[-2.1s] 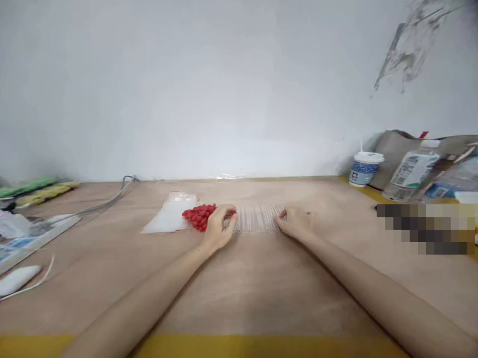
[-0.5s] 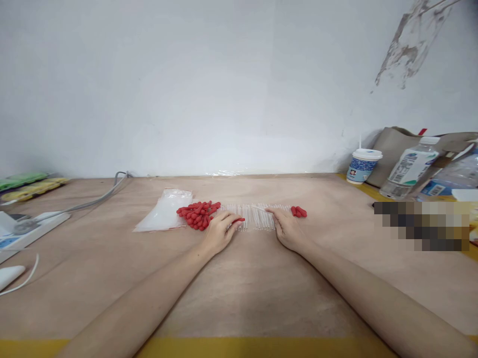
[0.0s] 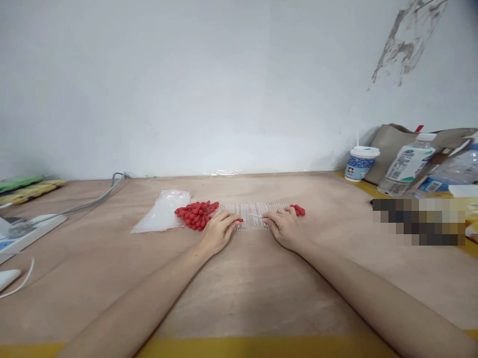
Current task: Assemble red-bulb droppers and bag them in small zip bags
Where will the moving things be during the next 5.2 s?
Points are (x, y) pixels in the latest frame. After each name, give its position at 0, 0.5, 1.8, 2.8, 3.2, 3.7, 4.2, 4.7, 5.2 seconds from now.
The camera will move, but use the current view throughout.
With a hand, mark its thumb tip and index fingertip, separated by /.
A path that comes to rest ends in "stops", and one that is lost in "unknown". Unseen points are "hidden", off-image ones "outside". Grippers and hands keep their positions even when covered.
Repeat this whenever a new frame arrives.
red rubber bulb: (239, 221) (238, 220) (238, 227) (238, 225) (243, 230) (240, 225) stops
clear glass dropper tube: (257, 216) (252, 221) (251, 227) (252, 227) (254, 232) (253, 225) stops
left hand: (238, 222)/(242, 220) (238, 222)/(243, 221) (243, 229)/(244, 228) (243, 227)/(244, 227) (248, 232)/(248, 234) (245, 229)/(246, 224) (244, 230)/(246, 229) (247, 232)/(247, 231) (247, 230)/(247, 226)
right hand: (266, 219)/(265, 222) (261, 223)/(257, 223) (259, 226)/(254, 230) (256, 228)/(257, 238) (257, 229)/(263, 238) (258, 225)/(257, 229) (258, 227)/(256, 230) (257, 228)/(261, 235) (258, 227)/(255, 232)

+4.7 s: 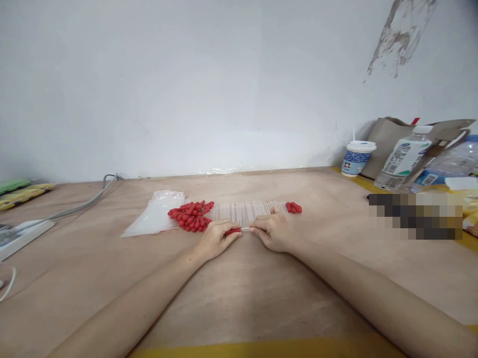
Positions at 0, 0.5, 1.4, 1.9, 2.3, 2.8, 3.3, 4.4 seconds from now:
red rubber bulb: (235, 231) (235, 226) (232, 235) (232, 229) (231, 231) (245, 205) (292, 199) (291, 198)
clear glass dropper tube: (249, 230) (250, 227) (249, 232) (251, 227) (249, 229) (262, 208) (303, 207) hidden
left hand: (242, 233)/(242, 231) (242, 231)/(243, 226) (244, 236)/(245, 238) (239, 231)/(242, 227) (240, 233)/(243, 229) (238, 229)/(239, 212) (236, 228)/(239, 217) (230, 217)/(229, 216)
right hand: (253, 228)/(257, 235) (253, 228)/(251, 232) (251, 230)/(260, 243) (256, 227)/(255, 229) (253, 227)/(257, 236) (266, 207)/(267, 212) (296, 206)/(302, 210) (289, 193)/(292, 195)

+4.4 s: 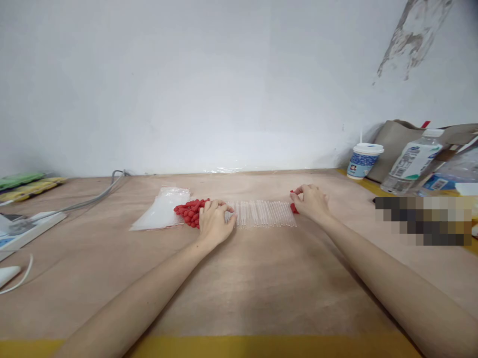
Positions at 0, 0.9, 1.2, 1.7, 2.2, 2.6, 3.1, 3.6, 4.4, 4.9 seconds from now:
red rubber bulb: (294, 208) (268, 214) (266, 213) (259, 218) (260, 218) (260, 221) (260, 225) (265, 221) (262, 226) (260, 226)
clear glass dropper tube: hidden (240, 202) (247, 211) (248, 218) (249, 219) (249, 222) (249, 225) (250, 222) (248, 227) (246, 226)
left hand: (234, 214)/(233, 213) (240, 203)/(234, 205) (239, 214)/(240, 215) (237, 221)/(247, 218) (236, 224)/(249, 219) (237, 225)/(251, 221) (234, 227)/(251, 224) (241, 225)/(245, 223) (241, 227)/(245, 228) (241, 227)/(245, 230)
right hand: (293, 193)/(296, 195) (267, 215)/(266, 215) (265, 215)/(263, 215) (259, 222)/(255, 220) (260, 220)/(255, 221) (261, 222)/(256, 223) (260, 227)/(255, 228) (263, 223)/(261, 223) (257, 229)/(257, 229) (254, 230)/(254, 229)

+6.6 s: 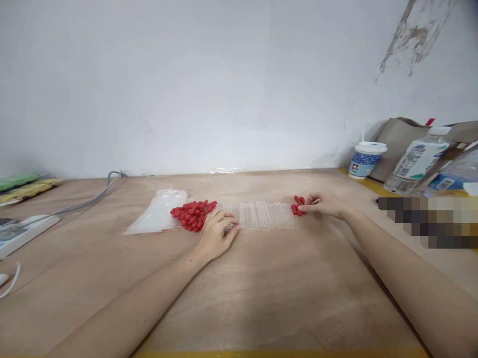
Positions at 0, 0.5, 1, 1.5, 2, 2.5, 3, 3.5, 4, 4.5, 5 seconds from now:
red rubber bulb: hidden hidden hidden (313, 206) (284, 196) (260, 219) (261, 218) (261, 223) (260, 228) (265, 222) (263, 226)
clear glass dropper tube: hidden hidden hidden (242, 208) (244, 214) (245, 219) (246, 220) (249, 225) stops
left hand: (238, 226)/(239, 226) (239, 218)/(236, 218) (244, 211)/(237, 216) (243, 207)/(238, 214) (239, 219)/(241, 220) (237, 222)/(240, 222) (235, 224)/(244, 223) (237, 228)/(248, 225) (233, 229)/(247, 228) (238, 229)/(242, 226) (242, 231)/(245, 231)
right hand: (299, 209)/(307, 208) (300, 211)/(307, 212) (302, 206)/(312, 209) (305, 200)/(307, 200) (287, 200)/(284, 191) (259, 223)/(256, 221) (261, 223)/(255, 221) (262, 225)/(254, 224) (258, 231)/(253, 230) (263, 224)/(258, 225) (260, 229)/(257, 230)

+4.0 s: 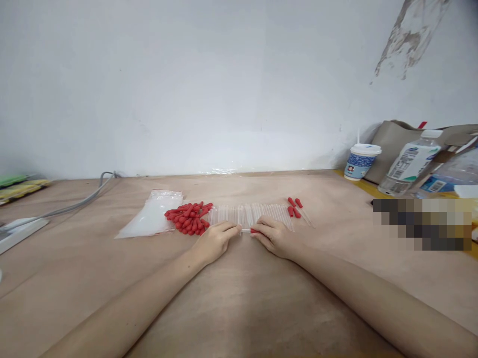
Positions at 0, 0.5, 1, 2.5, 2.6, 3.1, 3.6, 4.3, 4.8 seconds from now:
red rubber bulb: (255, 231) (260, 225) (259, 229) (276, 195) (293, 181) (304, 193) (294, 204) (295, 204) hidden
clear glass dropper tube: (243, 231) (244, 228) (244, 230) (256, 207) (275, 192) (309, 208) (307, 212) hidden hidden
left hand: (229, 232)/(243, 230) (233, 232)/(238, 229) (237, 234)/(241, 234) (236, 228)/(238, 216) (236, 229)/(239, 218) (236, 231)/(240, 227) (236, 230)/(239, 227) (236, 230)/(238, 230) (232, 219)/(231, 220)
right hand: (254, 234)/(248, 233) (259, 227)/(254, 228) (256, 232)/(253, 233) (274, 195)/(272, 189) (292, 179)/(293, 174) (296, 195)/(297, 192) (291, 204)/(295, 207) (289, 212)/(288, 212) (284, 199)/(288, 197)

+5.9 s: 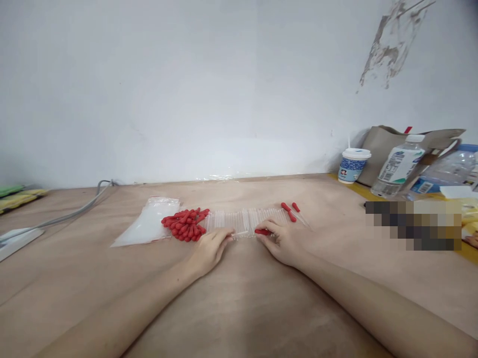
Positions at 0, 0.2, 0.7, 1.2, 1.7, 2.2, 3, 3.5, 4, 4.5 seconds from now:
red rubber bulb: (262, 232) (259, 236) (257, 237) (257, 242) (256, 244) (259, 239) (259, 232) (297, 189) (297, 201) (295, 207)
clear glass dropper tube: (239, 234) (241, 236) (243, 238) (244, 243) (242, 243) (243, 241) (244, 237) (300, 205) (303, 214) hidden
left hand: (229, 237)/(235, 234) (229, 239)/(239, 236) (231, 243)/(242, 238) (230, 246)/(244, 242) (232, 245)/(244, 241) (233, 243)/(237, 240) (234, 243)/(239, 238) (232, 238)/(234, 234) (230, 239)/(232, 238) (229, 233)/(227, 233)
right hand: (261, 235)/(256, 235) (259, 240)/(253, 238) (256, 241)/(250, 240) (256, 245)/(251, 247) (252, 247)/(249, 246) (256, 242)/(253, 242) (254, 237)/(249, 230) (290, 194)/(291, 193) (289, 204)/(294, 203) (291, 214)/(297, 220)

